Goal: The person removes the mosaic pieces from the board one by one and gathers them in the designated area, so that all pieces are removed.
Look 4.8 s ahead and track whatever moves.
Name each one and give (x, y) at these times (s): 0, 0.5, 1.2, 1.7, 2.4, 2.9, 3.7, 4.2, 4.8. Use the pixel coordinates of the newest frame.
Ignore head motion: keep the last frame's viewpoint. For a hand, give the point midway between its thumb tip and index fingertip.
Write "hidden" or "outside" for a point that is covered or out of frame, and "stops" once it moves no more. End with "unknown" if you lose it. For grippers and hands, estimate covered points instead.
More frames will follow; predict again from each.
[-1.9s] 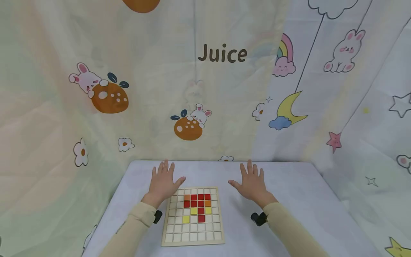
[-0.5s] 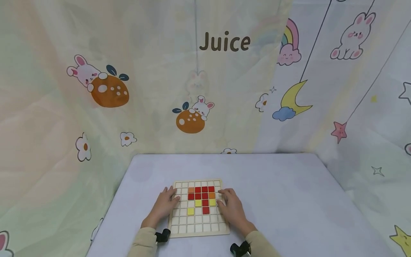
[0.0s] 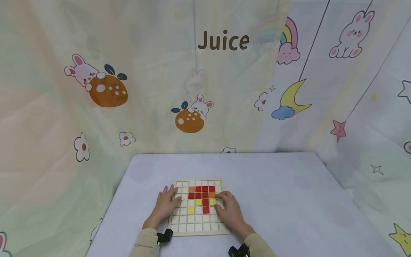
yellow square mosaic tile: (213, 202) (212, 202) (213, 202) (216, 196) (227, 187) stops
right hand: (216, 202) (213, 204) (213, 203) (216, 198) (229, 187) (230, 186) (231, 187) (231, 192) (222, 197)

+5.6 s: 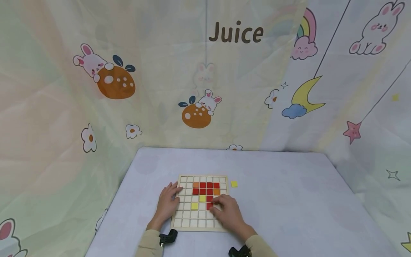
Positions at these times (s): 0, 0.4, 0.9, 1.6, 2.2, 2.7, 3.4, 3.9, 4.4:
red square mosaic tile: (209, 206) (210, 207) (210, 206) (210, 206) (211, 203) (221, 194) (238, 186) (242, 183) (242, 184)
right hand: (211, 207) (209, 209) (210, 208) (209, 208) (210, 206) (221, 195) (239, 187) (243, 185) (244, 185)

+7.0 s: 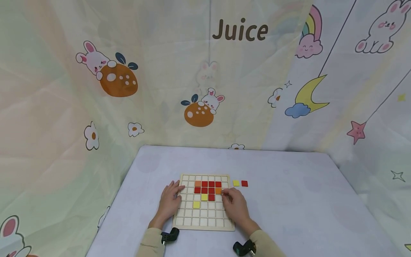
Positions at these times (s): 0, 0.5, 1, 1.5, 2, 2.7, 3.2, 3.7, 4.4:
right hand: (223, 195) (215, 197) (211, 199) stops

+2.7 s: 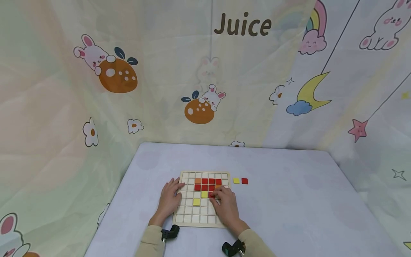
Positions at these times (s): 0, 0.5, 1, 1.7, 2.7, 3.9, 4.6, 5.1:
red square mosaic tile: (212, 195) (212, 195) (211, 195) (212, 195) (215, 194) (241, 187) (255, 183) (256, 183)
right hand: (211, 197) (211, 196) (210, 195) (211, 196) (215, 193) (242, 188) (256, 185) (258, 184)

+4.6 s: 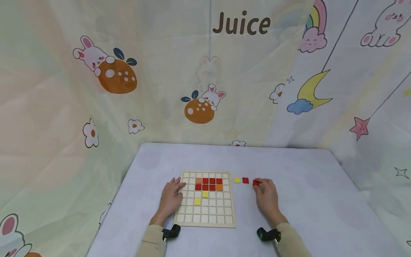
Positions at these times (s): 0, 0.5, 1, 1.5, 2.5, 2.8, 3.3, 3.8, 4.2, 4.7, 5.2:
right hand: (257, 184) (259, 184) (258, 183) (257, 182) (256, 184) (251, 185) (238, 189) (227, 188) (223, 188) stops

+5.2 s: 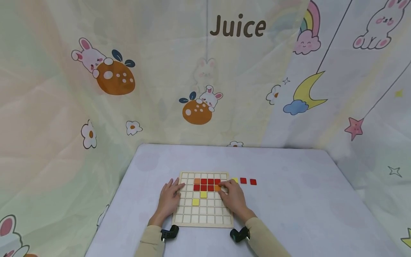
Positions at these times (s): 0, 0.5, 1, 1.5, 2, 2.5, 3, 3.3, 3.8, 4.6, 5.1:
orange square mosaic tile: (217, 188) (217, 188) (217, 188) (218, 187) (226, 187) (232, 187) (240, 187) (245, 186) (253, 184) (262, 183) (264, 182)
right hand: (220, 189) (219, 189) (218, 189) (219, 188) (227, 187) (234, 188) (240, 188) (246, 186) (254, 185) (265, 185) (266, 183)

